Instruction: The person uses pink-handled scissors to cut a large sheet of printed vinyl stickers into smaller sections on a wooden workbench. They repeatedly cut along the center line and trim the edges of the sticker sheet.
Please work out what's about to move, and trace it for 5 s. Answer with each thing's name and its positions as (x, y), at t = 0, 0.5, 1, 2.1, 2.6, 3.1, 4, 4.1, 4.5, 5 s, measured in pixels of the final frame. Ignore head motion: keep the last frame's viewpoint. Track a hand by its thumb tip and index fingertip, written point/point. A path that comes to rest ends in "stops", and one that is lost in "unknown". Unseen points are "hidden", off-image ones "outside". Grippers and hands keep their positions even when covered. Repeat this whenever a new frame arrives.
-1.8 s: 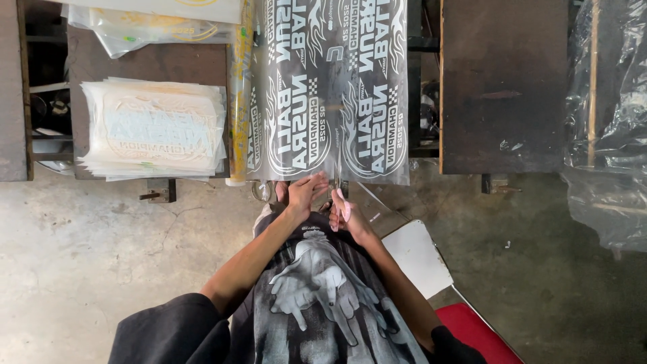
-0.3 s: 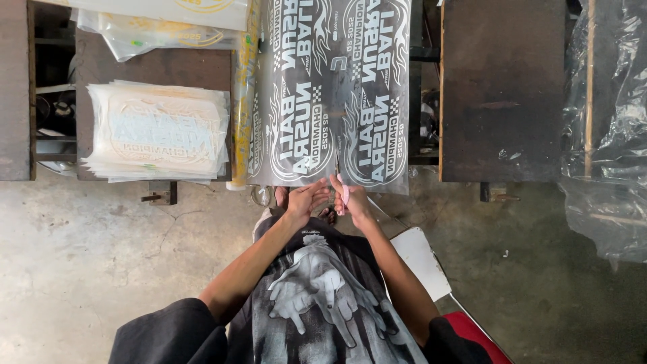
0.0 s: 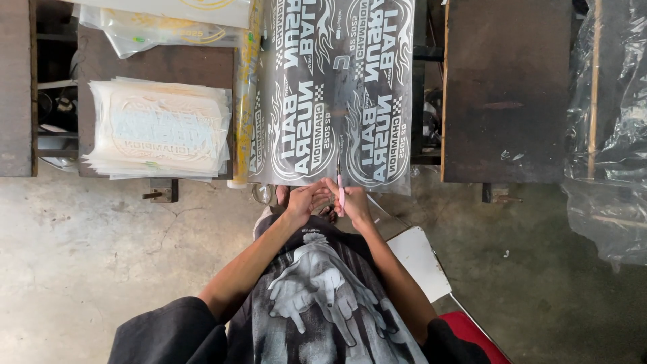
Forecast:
pink-handled scissors: (340, 185) (342, 182) (342, 169) (341, 158) (337, 160) (335, 147) (329, 128) (329, 124) (335, 119) (339, 128)
large rolled printed sticker sheet: (323, 93) (324, 92) (322, 90) (321, 84) (322, 85) (321, 83) (320, 78) (322, 74) (325, 77) (329, 79)
left hand: (326, 178)/(326, 186) (326, 177)/(325, 185) (325, 177)/(324, 185) (322, 178)/(320, 188) (321, 178)/(316, 188) (320, 177)/(317, 187) (322, 131)/(319, 134) (332, 115)/(325, 114) (338, 110)/(329, 108) (333, 118)/(329, 108)
right hand: (326, 181)/(336, 202) (330, 176)/(338, 197) (328, 164)/(338, 185) (330, 150)/(336, 173) (324, 156)/(334, 177) (322, 140)/(330, 163) (316, 130)/(325, 147) (316, 129)/(326, 144) (325, 128)/(339, 132) (330, 138)/(336, 146)

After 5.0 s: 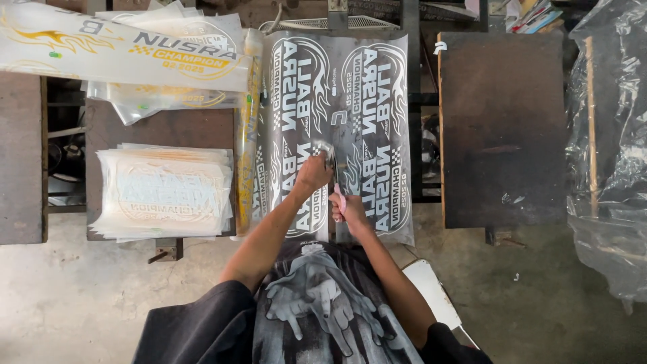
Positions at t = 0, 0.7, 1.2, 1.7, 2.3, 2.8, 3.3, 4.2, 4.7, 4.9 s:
pink-handled scissors: (337, 187) (333, 177) (332, 168) (331, 158) (326, 151) (328, 144) (330, 139) (335, 131) (333, 127) (333, 123)
right hand: (328, 197)/(335, 205) (323, 183)/(329, 195) (323, 172)/(329, 185) (321, 163)/(329, 176) (313, 151)/(318, 165) (313, 142)/(320, 160) (315, 137)/(325, 155) (322, 136)/(333, 152) (320, 130)/(331, 147) (318, 124)/(329, 143)

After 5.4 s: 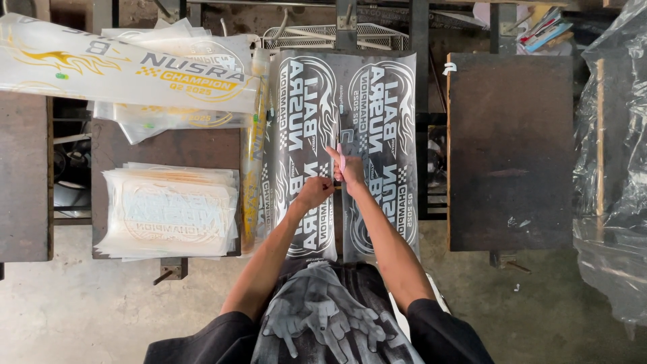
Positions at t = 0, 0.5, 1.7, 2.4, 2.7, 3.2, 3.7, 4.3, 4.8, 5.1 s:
pink-handled scissors: (340, 147) (340, 139) (340, 114) (339, 89) (340, 83) (384, 174) (412, 185) (437, 164) (405, 128) (399, 133)
large rolled printed sticker sheet: (330, 154) (329, 155) (328, 156) (317, 158) (295, 157) (299, 153) (298, 166) stops
cut white-logo sticker piece: hidden hidden hidden hidden (380, 98) (380, 98) (380, 105) (341, 96) (301, 134) (296, 136)
cut white-logo sticker piece: hidden hidden hidden hidden (381, 206) (381, 206) (381, 207) (395, 193) (390, 185) (392, 184)
left hand: (334, 190)/(329, 193) (336, 191)/(331, 194) (338, 150)/(326, 142) (333, 154)/(330, 148) (334, 154)/(331, 148) (344, 169)/(334, 150) (355, 134)/(344, 138) (338, 146)/(326, 144) (314, 190)/(307, 189) (302, 193)/(311, 207)
right hand: (325, 146)/(336, 165) (324, 138)/(336, 156) (325, 112)/(336, 132) (323, 89)/(334, 108) (325, 83)/(335, 101) (372, 181)/(378, 183) (403, 200)/(416, 200) (427, 173)/(436, 175) (401, 151)/(409, 150) (399, 155)/(406, 153)

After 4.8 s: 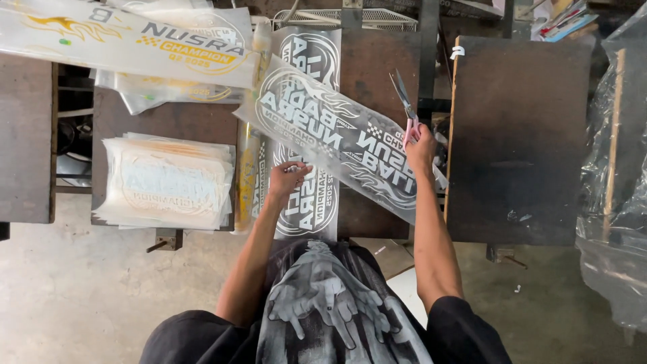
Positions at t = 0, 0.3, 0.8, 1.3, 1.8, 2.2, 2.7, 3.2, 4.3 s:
pink-handled scissors: (408, 110) (402, 115) (402, 130) (357, 202) (364, 230) (374, 223) (355, 236) (348, 226) (347, 227)
cut white-logo sticker piece: (301, 111) (297, 114) (297, 112) (297, 113) (297, 113) (300, 116) (296, 137) (296, 147) (298, 157)
cut white-logo sticker piece: (389, 168) (392, 168) (393, 164) (397, 167) (397, 167) (401, 163) (400, 157) (402, 168) (400, 170)
left hand: (311, 168)/(304, 168) (300, 171)/(307, 186) (325, 208)/(324, 200) (339, 226)/(339, 188) (337, 192)/(336, 192) (329, 169)/(331, 173) (334, 184)/(337, 182) (344, 188)/(343, 187) (346, 197)/(341, 200)
right hand: (403, 134)/(412, 134) (401, 138)/(408, 136) (398, 155)/(407, 151) (337, 223)/(346, 217) (366, 254)/(370, 249) (366, 247)/(375, 252) (350, 238)/(350, 265) (334, 227)/(339, 247) (335, 229)/(342, 247)

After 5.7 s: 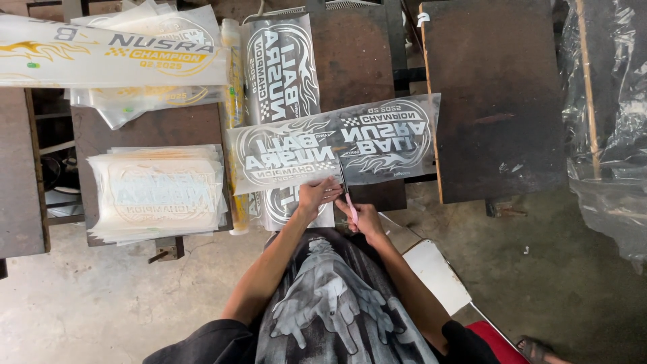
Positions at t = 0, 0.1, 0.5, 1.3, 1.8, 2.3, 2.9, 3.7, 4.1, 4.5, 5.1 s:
pink-handled scissors: (347, 194) (346, 193) (343, 193) (342, 189) (341, 183) (341, 175) (349, 165) (346, 151) (344, 148) (337, 145) (331, 146)
left hand: (333, 176)/(334, 182) (335, 177)/(335, 185) (335, 179)/(335, 191) (333, 181)/(330, 199) (331, 182)/(329, 200) (331, 179)/(326, 201) (329, 178)/(323, 169) (331, 177)/(324, 167) (331, 177)/(325, 167) (327, 177)/(320, 165) (323, 178)/(315, 167)
right hand: (336, 202)/(348, 218) (334, 199)/(346, 215) (331, 194)/(340, 209) (328, 185)/(336, 201) (327, 181)/(336, 199) (327, 174)/(337, 193) (340, 163)/(353, 182) (333, 153)/(348, 171) (330, 151)/(345, 168) (322, 147)/(337, 164) (317, 147)/(331, 164)

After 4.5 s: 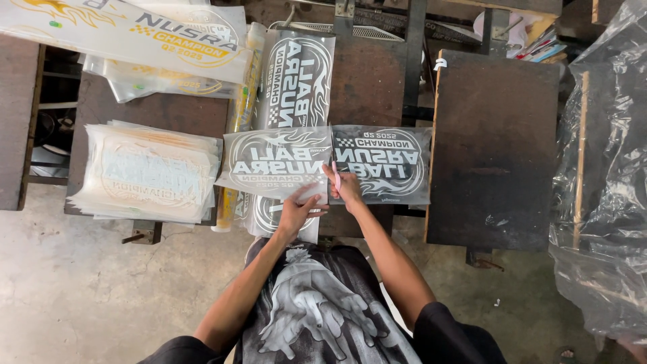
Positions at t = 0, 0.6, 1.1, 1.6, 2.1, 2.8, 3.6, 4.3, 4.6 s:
pink-handled scissors: (335, 167) (329, 167) (336, 161) (437, 148) (426, 160) (424, 166) (335, 167) (214, 179) (311, 175)
cut white-logo sticker piece: (277, 162) (272, 163) (275, 162) (378, 147) (377, 163) (377, 164) (263, 168) (142, 170) (142, 170)
cut white-logo sticker piece: (381, 165) (385, 173) (385, 173) (385, 173) (397, 168) (395, 175) (235, 175) hidden hidden
left hand: (319, 196)/(314, 183) (315, 197)/(309, 183) (317, 192)/(299, 177) (344, 178)/(349, 182) (344, 186)/(340, 200) (346, 199)/(331, 178) (186, 191)/(180, 178) (82, 187)/(46, 171) (198, 186)/(193, 170)
right hand: (320, 166)/(331, 185) (315, 165)/(325, 184) (322, 168)/(327, 182) (414, 171)/(422, 172) (416, 180)/(423, 181) (418, 182)/(425, 182) (311, 191)/(319, 188) (206, 201)/(222, 196) (297, 191)/(310, 195)

